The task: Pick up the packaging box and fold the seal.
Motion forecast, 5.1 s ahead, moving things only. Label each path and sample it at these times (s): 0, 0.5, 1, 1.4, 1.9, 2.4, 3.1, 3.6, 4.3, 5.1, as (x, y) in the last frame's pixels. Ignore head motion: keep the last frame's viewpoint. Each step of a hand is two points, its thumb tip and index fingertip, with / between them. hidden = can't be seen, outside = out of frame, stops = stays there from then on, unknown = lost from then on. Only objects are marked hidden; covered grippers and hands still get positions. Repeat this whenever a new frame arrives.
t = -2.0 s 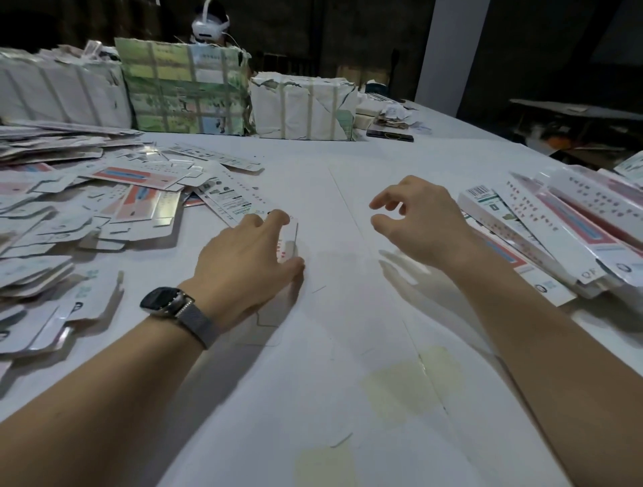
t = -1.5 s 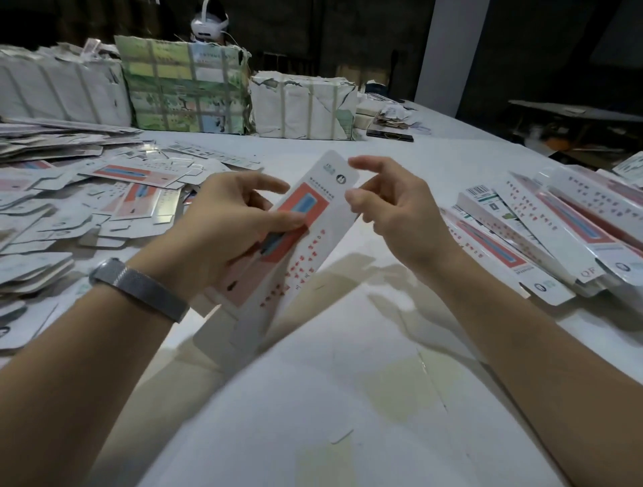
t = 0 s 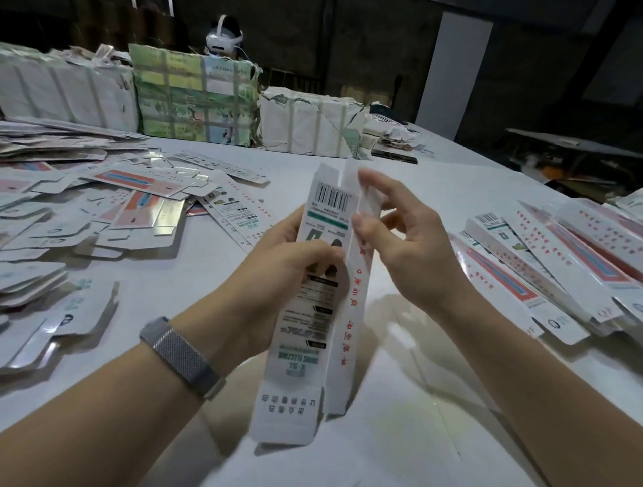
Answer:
white toothbrush packaging box: (316, 301) (333, 322) (370, 338) (374, 317) (355, 332) (363, 352) (361, 361) (364, 371) (371, 375) (369, 334)
left hand: (343, 255)/(362, 217) (326, 208)/(377, 244) (355, 218)/(357, 203) (345, 216)/(337, 178) (338, 220)/(342, 202) (345, 217)/(337, 178) (356, 233)/(359, 187) (354, 227)/(367, 195) (354, 227)/(370, 197) (323, 188)/(326, 167)
right hand: (359, 210)/(356, 169) (343, 215)/(352, 224) (373, 199)/(392, 221) (375, 194)/(374, 179) (368, 203)/(348, 209) (378, 201)/(377, 210) (377, 206)/(373, 214) (384, 200)/(371, 217) (392, 195)/(368, 210) (345, 210)/(346, 170)

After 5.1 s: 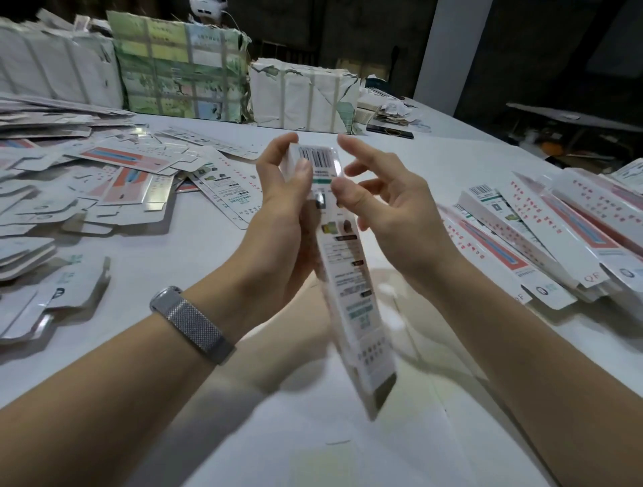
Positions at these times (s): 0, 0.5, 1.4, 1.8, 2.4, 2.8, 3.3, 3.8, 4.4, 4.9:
white toothbrush packaging box: (344, 271) (380, 253) (449, 258) (456, 248) stops
white toothbrush packaging box: (227, 189) (227, 189) (213, 171) (259, 186) (362, 219) (349, 236) (307, 244) (311, 245) (310, 278) (335, 287)
white toothbrush packaging box: hidden hidden hidden hidden hidden (282, 246) hidden hidden hidden (227, 257)
left hand: (312, 156)/(315, 134) (328, 166)/(329, 133) (272, 206)/(263, 193) (295, 196)/(296, 170) (394, 271)/(364, 238) (251, 235)/(282, 215) (341, 184)/(332, 162) (323, 199)/(334, 162) (308, 165)/(367, 200) (351, 193)/(364, 171)
right hand: (335, 179)/(336, 138) (350, 191)/(356, 157) (411, 204)/(412, 176) (384, 198)/(380, 174) (360, 205)/(391, 174) (357, 208)/(362, 181) (313, 204)/(314, 147) (333, 199)/(360, 116) (346, 174)/(345, 168) (380, 141)/(398, 171)

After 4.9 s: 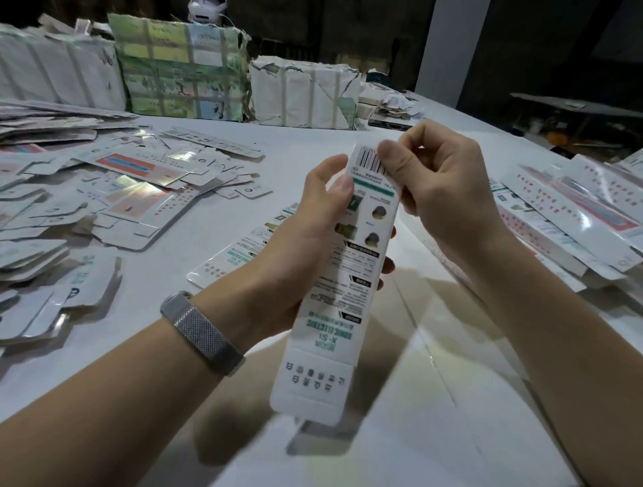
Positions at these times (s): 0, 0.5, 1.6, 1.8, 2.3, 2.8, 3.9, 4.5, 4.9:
white toothbrush packaging box: (342, 281) (341, 285) (340, 305) (336, 303) (331, 299) (346, 249) (525, 226) stops
white toothbrush packaging box: (241, 253) (241, 253) (241, 253) (241, 253) (241, 253) (241, 253) (318, 224) (330, 177) (334, 229)
left hand: (355, 188)/(367, 166) (337, 195)/(334, 145) (353, 202)/(349, 138) (355, 209)/(354, 136) (342, 190)/(353, 140) (319, 172)/(311, 114) (307, 248)/(310, 209) (288, 159)/(308, 118) (332, 193)/(346, 165)
right hand: (383, 136)/(401, 165) (368, 149)/(369, 139) (365, 168)/(355, 172) (368, 168)/(369, 176) (384, 150)/(359, 166) (382, 135)/(347, 118) (401, 168)/(411, 176) (372, 154)/(376, 147) (344, 171)/(379, 105)

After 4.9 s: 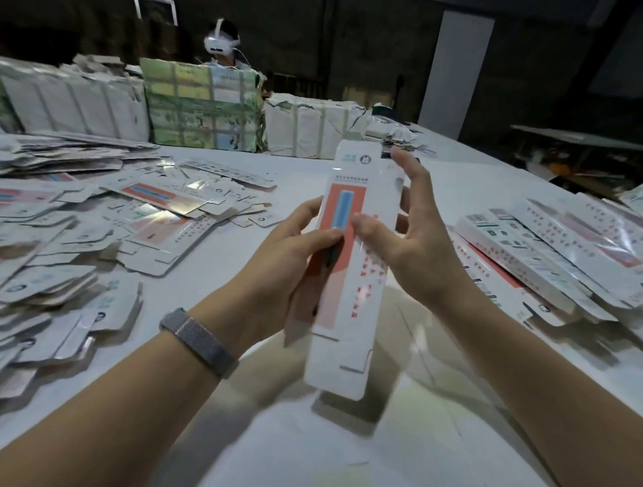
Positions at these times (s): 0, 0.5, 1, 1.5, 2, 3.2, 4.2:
white toothbrush packaging box: (347, 266) (334, 265) (349, 288) (332, 298) (343, 311) (348, 320) (358, 324)
left hand: (343, 229)/(356, 203) (329, 204)/(386, 232) (356, 248)/(339, 188) (320, 205)/(374, 234) (353, 212)/(395, 254) (366, 234)/(346, 184) (355, 226)/(347, 181)
right hand: (354, 210)/(387, 152) (377, 184)/(374, 158) (379, 188)/(389, 159) (360, 209)/(353, 201) (383, 194)/(385, 222) (385, 199)/(399, 213) (376, 211)/(384, 179)

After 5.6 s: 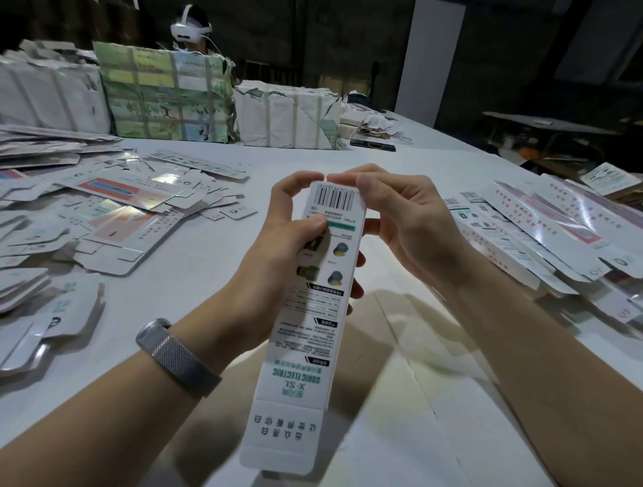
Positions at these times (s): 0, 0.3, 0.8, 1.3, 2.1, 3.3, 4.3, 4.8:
white toothbrush packaging box: (311, 321) (310, 318) (324, 296) (381, 234) (528, 235) stops
white toothbrush packaging box: hidden hidden hidden hidden hidden (322, 217) (304, 273) (307, 299)
left hand: (319, 216)/(330, 186) (320, 215)/(331, 186) (311, 200)/(310, 167) (320, 199)/(306, 148) (272, 225)/(278, 206) (291, 249)/(295, 246) (299, 202)/(337, 197) (357, 173)/(334, 216)
right hand: (360, 179)/(331, 188) (359, 183)/(332, 187) (339, 181)/(326, 164) (359, 180)/(368, 122) (305, 243)/(296, 233) (343, 192)/(377, 148) (331, 195)/(337, 162) (327, 192)/(346, 211)

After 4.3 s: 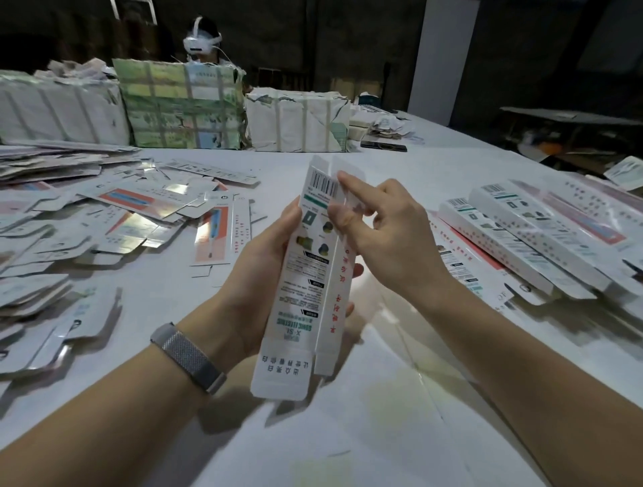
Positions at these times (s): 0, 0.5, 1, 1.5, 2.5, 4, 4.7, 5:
white toothbrush packaging box: (309, 276) (313, 303) (309, 293) (335, 292) (330, 331) (328, 335) (321, 339) (318, 341)
left hand: (303, 206)/(341, 200) (359, 176)/(338, 220) (333, 203)/(363, 238) (351, 222)/(325, 157) (342, 233)/(332, 193) (345, 243)/(337, 188) (348, 256)/(340, 183) (340, 246)/(337, 195)
right hand: (335, 198)/(342, 165) (331, 195)/(351, 214) (351, 181)/(372, 209) (360, 172)/(377, 159) (342, 193)/(339, 193) (345, 199)/(339, 197) (351, 199)/(357, 210) (355, 186)/(353, 211)

